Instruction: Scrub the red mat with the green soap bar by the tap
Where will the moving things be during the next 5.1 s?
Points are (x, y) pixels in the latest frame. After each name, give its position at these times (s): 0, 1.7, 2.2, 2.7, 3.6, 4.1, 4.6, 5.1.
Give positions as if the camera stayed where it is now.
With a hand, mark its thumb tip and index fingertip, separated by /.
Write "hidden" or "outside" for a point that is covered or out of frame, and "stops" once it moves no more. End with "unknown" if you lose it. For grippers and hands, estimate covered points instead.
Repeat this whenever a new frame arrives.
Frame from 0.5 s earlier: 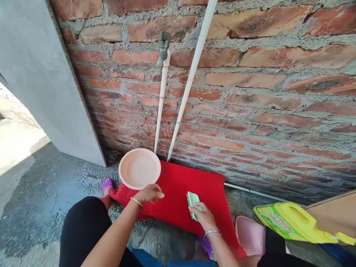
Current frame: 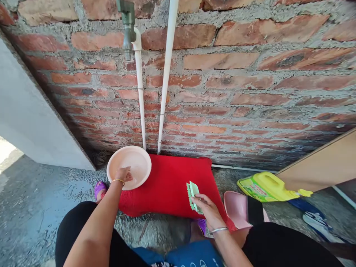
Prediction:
light green scrub brush: (194, 197) (208, 187) (219, 184) (201, 188) (177, 182) (209, 185) (163, 175) (189, 173)
right hand: (191, 197)/(193, 196) (206, 186)/(207, 188) (218, 182)/(218, 186) (194, 190)/(197, 192) (177, 191)/(178, 186) (200, 188)/(204, 187) (164, 183)/(165, 178) (185, 178)/(188, 176)

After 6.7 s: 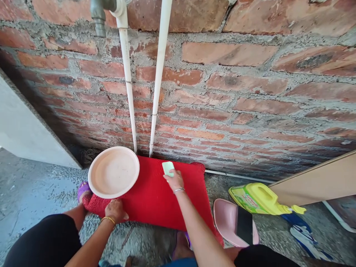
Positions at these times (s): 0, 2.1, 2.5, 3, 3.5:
light green scrub brush: (169, 170) (169, 204) (178, 208) (199, 221) (162, 201)
right hand: (164, 175)/(167, 172) (172, 210)/(176, 206) (176, 219)/(179, 213) (199, 236)/(202, 227) (175, 207)/(178, 203)

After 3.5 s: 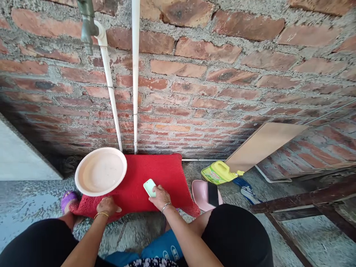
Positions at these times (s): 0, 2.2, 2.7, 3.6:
light green scrub brush: (150, 188) (185, 175) (180, 172) (132, 171)
right hand: (161, 190)/(164, 186) (180, 180)/(183, 179) (174, 176)/(178, 175) (131, 179)/(133, 175)

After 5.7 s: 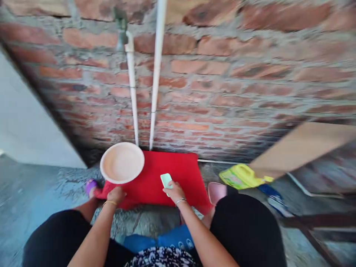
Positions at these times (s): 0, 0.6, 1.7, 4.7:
light green scrub brush: (166, 181) (128, 189) (145, 169) hidden
left hand: (123, 195)/(119, 192) (118, 191)/(117, 190) (124, 191)/(121, 190) (130, 193)/(123, 188)
right hand: (163, 190)/(166, 186) (130, 198)/(131, 192) (139, 174)/(144, 173) unknown

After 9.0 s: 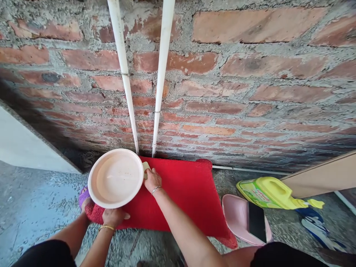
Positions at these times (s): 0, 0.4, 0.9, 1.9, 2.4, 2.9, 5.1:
light green scrub brush: (146, 168) (186, 170) (198, 181) (172, 192) (159, 197) (237, 214) (162, 206)
right hand: (143, 178)/(146, 173) (184, 178)/(187, 173) (192, 186)/(197, 184) unknown

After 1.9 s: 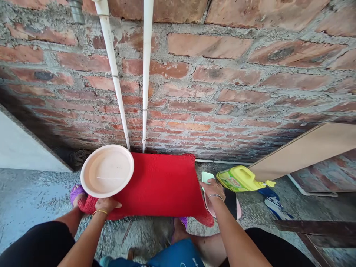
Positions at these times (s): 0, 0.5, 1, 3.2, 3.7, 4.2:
light green scrub brush: (159, 180) (148, 185) (211, 194) (151, 192) (171, 187) (159, 185)

